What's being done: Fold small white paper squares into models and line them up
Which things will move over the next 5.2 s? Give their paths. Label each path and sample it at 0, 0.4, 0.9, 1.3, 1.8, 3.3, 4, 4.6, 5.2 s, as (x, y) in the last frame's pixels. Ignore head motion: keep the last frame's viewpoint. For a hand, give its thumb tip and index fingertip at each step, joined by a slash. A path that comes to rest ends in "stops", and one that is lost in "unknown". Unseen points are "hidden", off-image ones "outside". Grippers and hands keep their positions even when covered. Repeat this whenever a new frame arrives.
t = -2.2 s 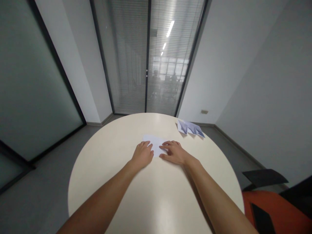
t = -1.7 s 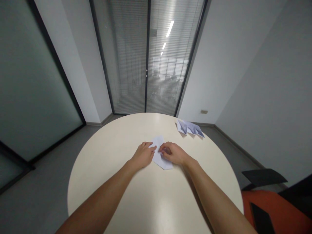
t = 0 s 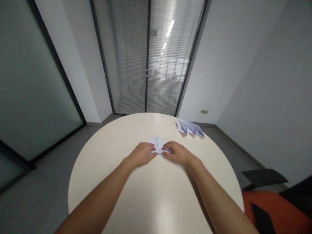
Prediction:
left hand: (157, 153)/(157, 150) (154, 147)/(154, 150) (150, 147)/(154, 143) (150, 148)/(156, 146) (156, 154)/(158, 148) (155, 151)/(151, 143) (155, 151)/(154, 144) (161, 156)/(156, 148) (157, 155)/(161, 150)
right hand: (163, 153)/(162, 150) (164, 148)/(163, 151) (166, 145)/(164, 147) (166, 146)/(163, 145) (165, 144)/(162, 140) (163, 149)/(164, 141) (160, 155)/(156, 151) (164, 151)/(159, 149) (160, 149)/(157, 145)

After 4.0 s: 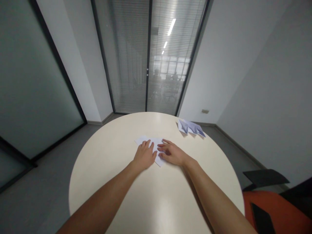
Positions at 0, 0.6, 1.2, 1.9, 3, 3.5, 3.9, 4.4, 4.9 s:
white paper sheet: (155, 148) (155, 150) (158, 147) (159, 146) (158, 142) (159, 140) (159, 141) (159, 147) (160, 149)
left hand: (156, 151)/(154, 144) (162, 156)/(157, 148) (158, 155)/(161, 150) (161, 156)/(160, 149) (153, 148)/(153, 148) (149, 141)/(148, 144) (148, 139)/(149, 139) (148, 146)/(148, 140) (156, 153)/(160, 149)
right hand: (160, 154)/(157, 151) (164, 150)/(160, 148) (161, 149)/(158, 144) (163, 147)/(161, 143) (167, 145)/(166, 146) (170, 141)/(168, 141) (171, 140)/(170, 139) (170, 143)/(171, 136) (167, 143)/(164, 137)

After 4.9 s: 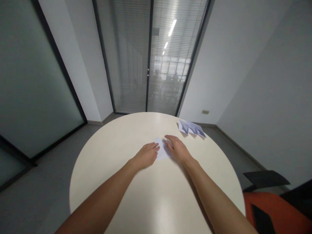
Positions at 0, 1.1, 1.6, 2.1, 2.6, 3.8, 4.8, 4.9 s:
left hand: (156, 153)/(160, 149) (160, 155)/(161, 149) (153, 149)/(152, 146) (150, 149)/(148, 144) (150, 149)/(149, 143) (150, 150)/(151, 151) (162, 156)/(156, 147) (162, 156)/(156, 146)
right hand: (167, 143)/(164, 137) (164, 147)/(160, 141) (166, 148)/(164, 141) (166, 149)/(159, 143) (163, 152)/(155, 146) (162, 151)/(154, 146) (165, 148)/(163, 141) (168, 147)/(166, 143)

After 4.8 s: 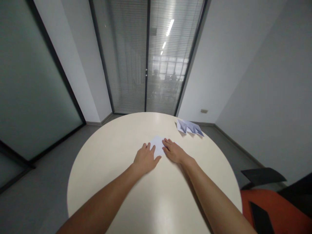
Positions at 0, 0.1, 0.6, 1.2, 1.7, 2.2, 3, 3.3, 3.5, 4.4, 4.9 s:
left hand: (161, 156)/(155, 147) (161, 156)/(155, 146) (161, 157)/(156, 146) (160, 157)/(156, 147) (160, 156)/(156, 147) (159, 156)/(156, 147) (153, 155)/(155, 151) (152, 153)/(154, 150) (153, 153)/(153, 149) (145, 146)/(149, 141) (146, 146)/(152, 144)
right hand: (164, 148)/(162, 141) (167, 147)/(165, 143) (172, 145)/(174, 147) (172, 145)/(176, 143) (172, 145)/(174, 142) (173, 145)/(170, 144) unknown

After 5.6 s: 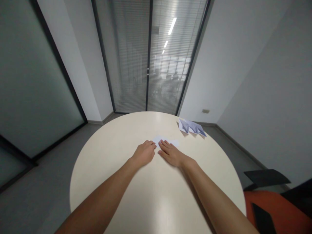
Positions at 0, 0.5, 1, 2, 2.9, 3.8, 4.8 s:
white paper sheet: (161, 142) (160, 142) (156, 149) (157, 148) (160, 150) (160, 143) (159, 142)
left hand: (153, 150)/(157, 149) (155, 148)/(156, 147) (155, 149)/(154, 145) (159, 155)/(157, 150) (154, 153)/(159, 152) (152, 146)/(154, 144) (149, 144)/(149, 139)
right hand: (159, 152)/(158, 143) (168, 149)/(166, 147) (166, 155)/(159, 154) (164, 149)/(162, 146) (162, 158)/(160, 146) (168, 142)/(167, 144) (170, 141)/(168, 139)

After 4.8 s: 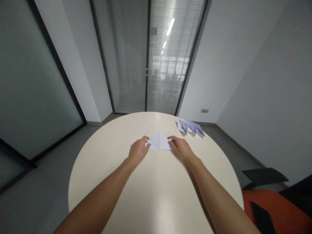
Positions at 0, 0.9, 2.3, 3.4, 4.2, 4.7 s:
white paper sheet: (159, 142) (161, 149) (157, 142) stops
left hand: (149, 144)/(149, 140) (156, 153)/(163, 154) (159, 153)/(159, 147) (159, 153)/(159, 147) (147, 148)/(145, 142) (146, 147)/(147, 140)
right hand: (170, 141)/(167, 139) (164, 147)/(159, 145) (170, 144)/(169, 145) (170, 144)/(168, 142) (169, 146)/(168, 146) (168, 146)/(167, 145)

